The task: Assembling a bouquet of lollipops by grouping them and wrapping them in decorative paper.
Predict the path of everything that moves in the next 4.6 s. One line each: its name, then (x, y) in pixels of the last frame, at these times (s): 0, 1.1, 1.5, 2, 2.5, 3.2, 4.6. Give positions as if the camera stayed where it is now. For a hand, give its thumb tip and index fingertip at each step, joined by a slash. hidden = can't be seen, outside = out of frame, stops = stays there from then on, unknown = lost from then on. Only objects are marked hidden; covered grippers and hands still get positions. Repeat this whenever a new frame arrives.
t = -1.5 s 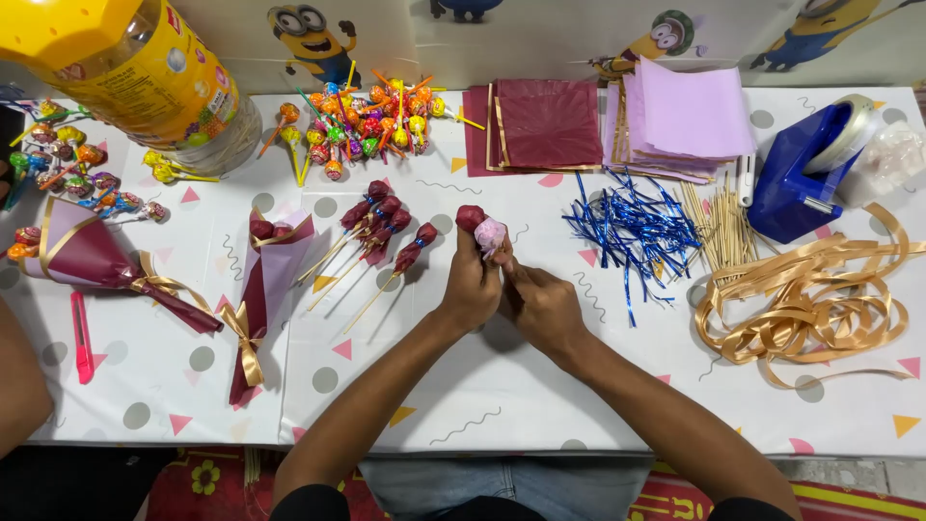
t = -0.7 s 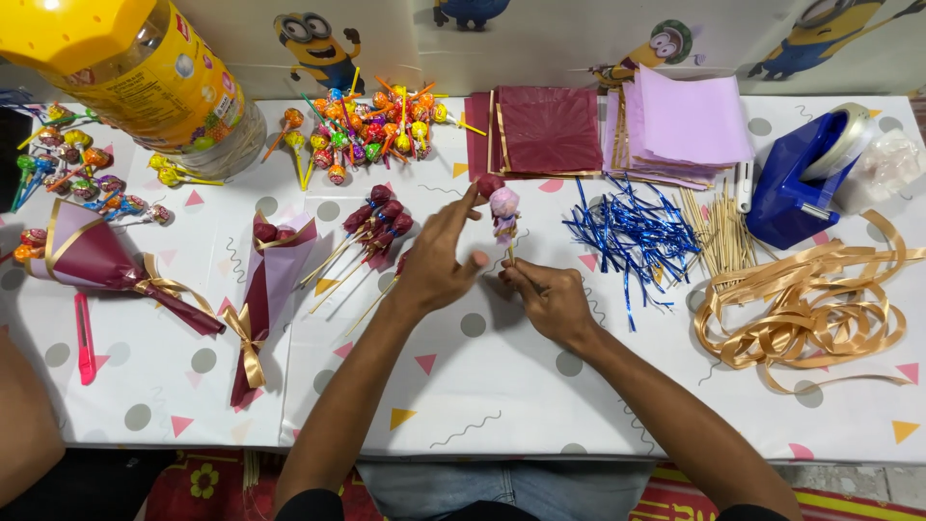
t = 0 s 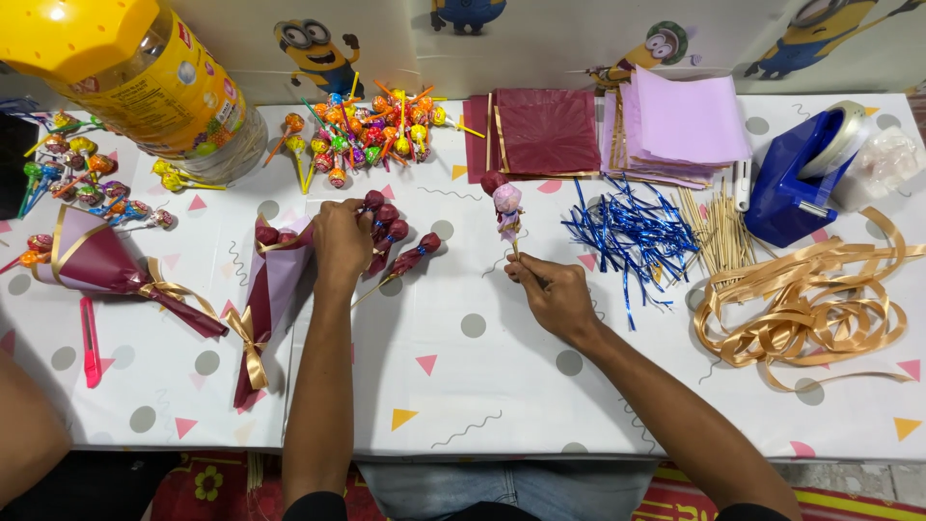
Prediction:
bunch of maroon and lilac wrapped lollipops: (503, 203) (496, 211) (492, 218) (479, 216) (472, 215) (507, 191) (493, 207)
maroon wrapped lollipop on a stick: (368, 208) (476, 217) (475, 222) hidden hidden hidden hidden
maroon wrapped lollipop on a stick: (380, 223) (380, 223) (380, 223) (380, 223) (380, 223) (379, 223) (469, 225)
left hand: (365, 214)/(362, 206) (485, 233)/(471, 192) (486, 263)/(471, 195) (501, 243)/(462, 192) (498, 238)/(455, 191) (381, 227)/(373, 216) (484, 239)/(457, 191)
right hand: (516, 265)/(509, 256) (506, 276)/(496, 267) (508, 284)/(499, 280) (509, 280)/(497, 277) (510, 281)/(502, 279) (526, 259)/(519, 264) (507, 272)/(502, 261)

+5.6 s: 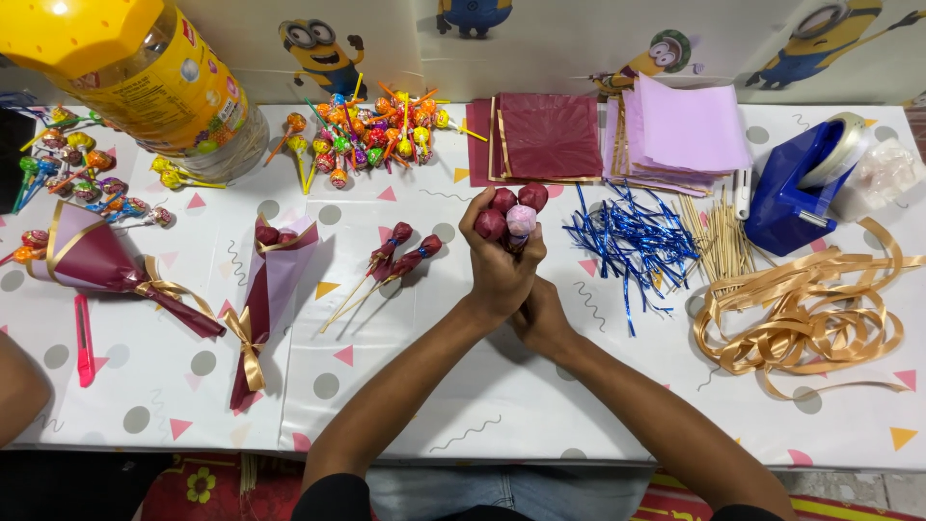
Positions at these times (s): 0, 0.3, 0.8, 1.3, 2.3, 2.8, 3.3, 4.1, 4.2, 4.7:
bunch of maroon and lilac wrapped lollipops: (515, 220) (519, 222) (510, 214) (528, 213) (552, 197) (532, 225) (530, 227) (521, 230) stops
maroon wrapped lollipop on a stick: (388, 246) (388, 246) (388, 246) (388, 246) (390, 176) (507, 226) (507, 236) hidden hidden hidden
left hand: (539, 229)/(492, 196) (543, 235)/(500, 197) (538, 230)/(494, 184) (510, 254)/(482, 160) (397, 186)/(380, 174) (513, 240)/(485, 183) (512, 250)/(481, 194) (525, 257)/(471, 197) (522, 256)/(469, 193) (546, 256)/(477, 192)
right hand: (513, 299)/(513, 309) (516, 294)/(511, 306) (507, 294)/(512, 308) (523, 269)/(519, 290) (536, 256)/(527, 272) (525, 278)/(514, 284) (528, 279)/(518, 282) (526, 298)/(520, 288) (532, 300)/(521, 290) (521, 304)/(507, 301)

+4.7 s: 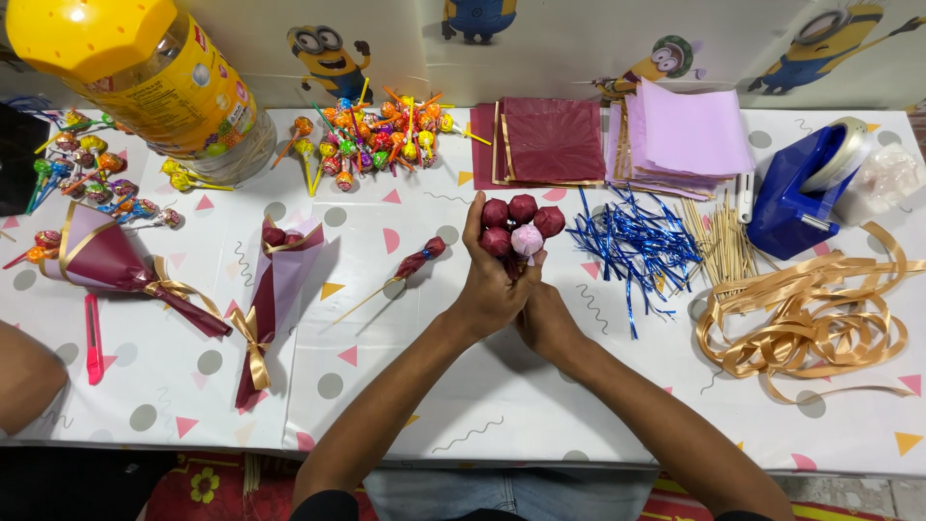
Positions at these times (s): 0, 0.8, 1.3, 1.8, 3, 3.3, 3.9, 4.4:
bunch of maroon and lilac wrapped lollipops: (522, 233) (521, 242) (526, 247) (516, 244) (562, 198) (545, 207) (528, 219) (511, 230)
maroon wrapped lollipop on a stick: (418, 259) (418, 259) (418, 259) (418, 259) (438, 244) (506, 236) (531, 255) hidden
left hand: (548, 257)/(479, 194) (550, 281)/(488, 211) (536, 264)/(508, 205) (536, 268)/(503, 216) (450, 256)/(442, 244) (522, 246)/(508, 209) (542, 268)/(534, 229) (557, 265)/(452, 199)
right hand: (524, 306)/(510, 303) (524, 293)/(512, 293) (529, 293)/(514, 295) (528, 291)/(512, 297) (548, 271)/(535, 273) (538, 268)/(532, 277) (522, 283)/(518, 292) (515, 296)/(510, 302)

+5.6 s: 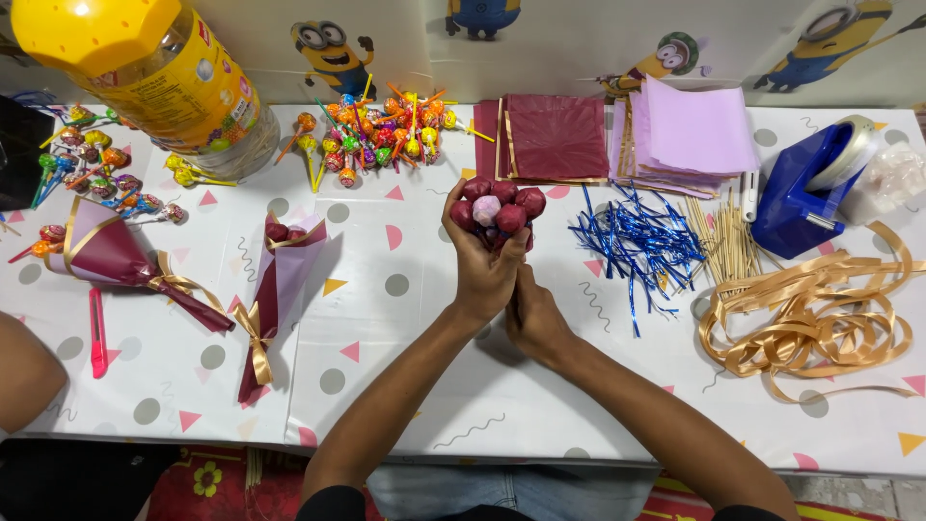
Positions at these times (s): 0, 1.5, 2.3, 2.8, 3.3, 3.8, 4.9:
bunch of maroon and lilac wrapped lollipops: (492, 211) (526, 227) (528, 231) (528, 235) (514, 228) (502, 218) (532, 210)
left hand: (524, 231)/(464, 179) (548, 283)/(508, 199) (531, 274)/(520, 227) (522, 272)/(538, 261) (513, 264)/(522, 258) (492, 249)/(519, 222) (537, 257)/(556, 257)
right hand: (517, 297)/(502, 274) (529, 282)/(513, 292) (527, 299)/(511, 298) (531, 303)/(511, 294) (519, 289)/(500, 305) (514, 307)/(506, 323) (530, 296)/(522, 308)

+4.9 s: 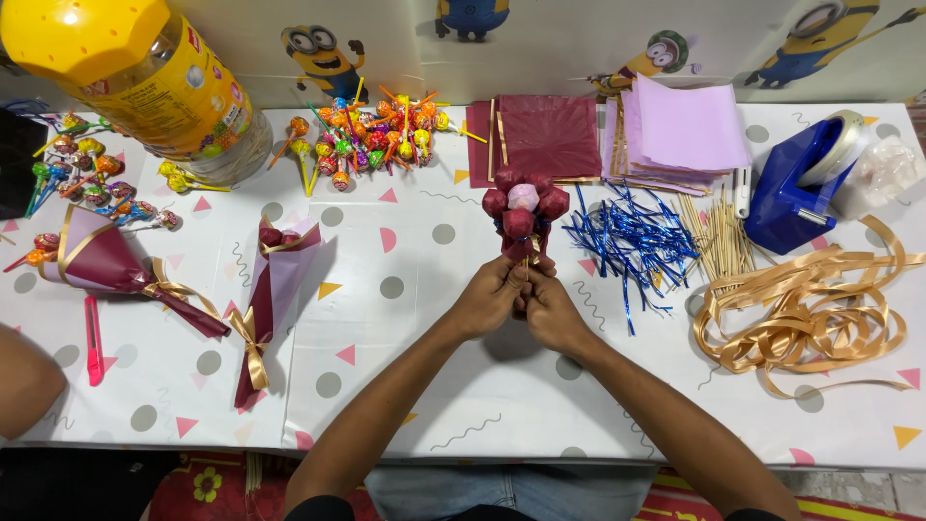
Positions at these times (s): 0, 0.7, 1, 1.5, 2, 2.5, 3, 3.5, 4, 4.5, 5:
bunch of maroon and lilac wrapped lollipops: (524, 210) (512, 201) (504, 195) (566, 222) (577, 218) (580, 213) (582, 208) (578, 208) (549, 183) (545, 173) (571, 199)
left hand: (529, 257)/(548, 257) (513, 246)/(521, 282) (496, 245)/(510, 270) (534, 275)/(539, 297) (539, 283)/(544, 305) (546, 281)/(554, 305) (547, 275)/(553, 300) (544, 277)/(552, 297) (512, 247)/(522, 268) (508, 239)/(513, 262) (522, 254)/(527, 274)
right hand: (524, 296)/(516, 308) (505, 275)/(501, 276) (550, 244)/(545, 225) (535, 260)/(529, 261) (538, 256)/(531, 244) (546, 250)/(539, 241) (559, 245)/(547, 247) (560, 248)/(543, 227) (593, 258)/(581, 249) (808, 216)/(786, 202) (699, 224)/(695, 191)

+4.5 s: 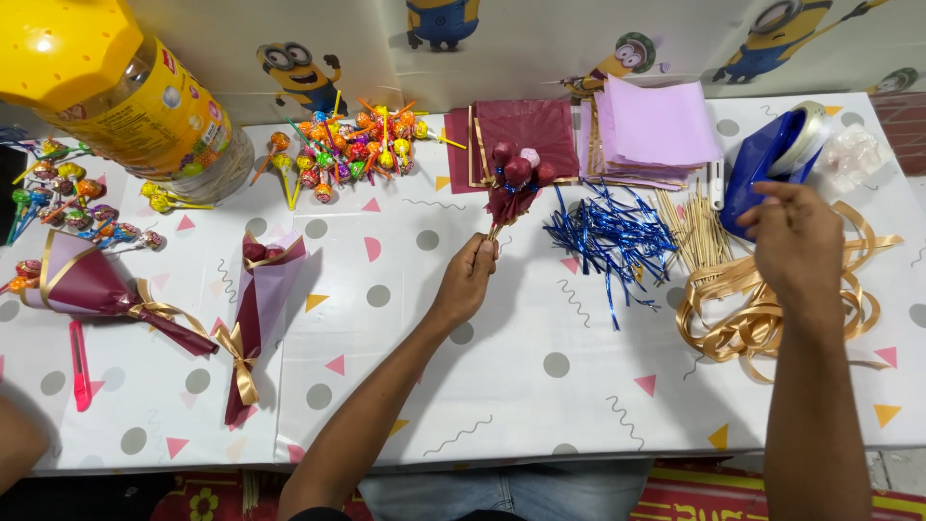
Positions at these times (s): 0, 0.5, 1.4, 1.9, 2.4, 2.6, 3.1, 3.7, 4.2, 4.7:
bunch of maroon and lilac wrapped lollipops: (519, 175) (546, 199) (536, 224) (535, 224) (524, 215) (523, 215) (509, 204) (522, 192) (528, 180) (535, 175)
left hand: (487, 242)/(494, 263) (502, 256)/(508, 275) (507, 261)/(518, 281) (505, 265)/(521, 279) (495, 262)/(507, 281) (496, 264)/(507, 282) (492, 261)/(506, 281) (499, 257)/(510, 248) (509, 259)/(507, 255) (509, 258)/(503, 261)
right hand: (773, 204)/(753, 192) (669, 218)/(664, 186) (514, 252)/(509, 198) (511, 252)/(505, 200) (513, 270)/(529, 155) (528, 273)/(514, 189) (485, 273)/(480, 252) (486, 243)/(494, 247) (499, 233)/(492, 243) (503, 229)/(495, 239)

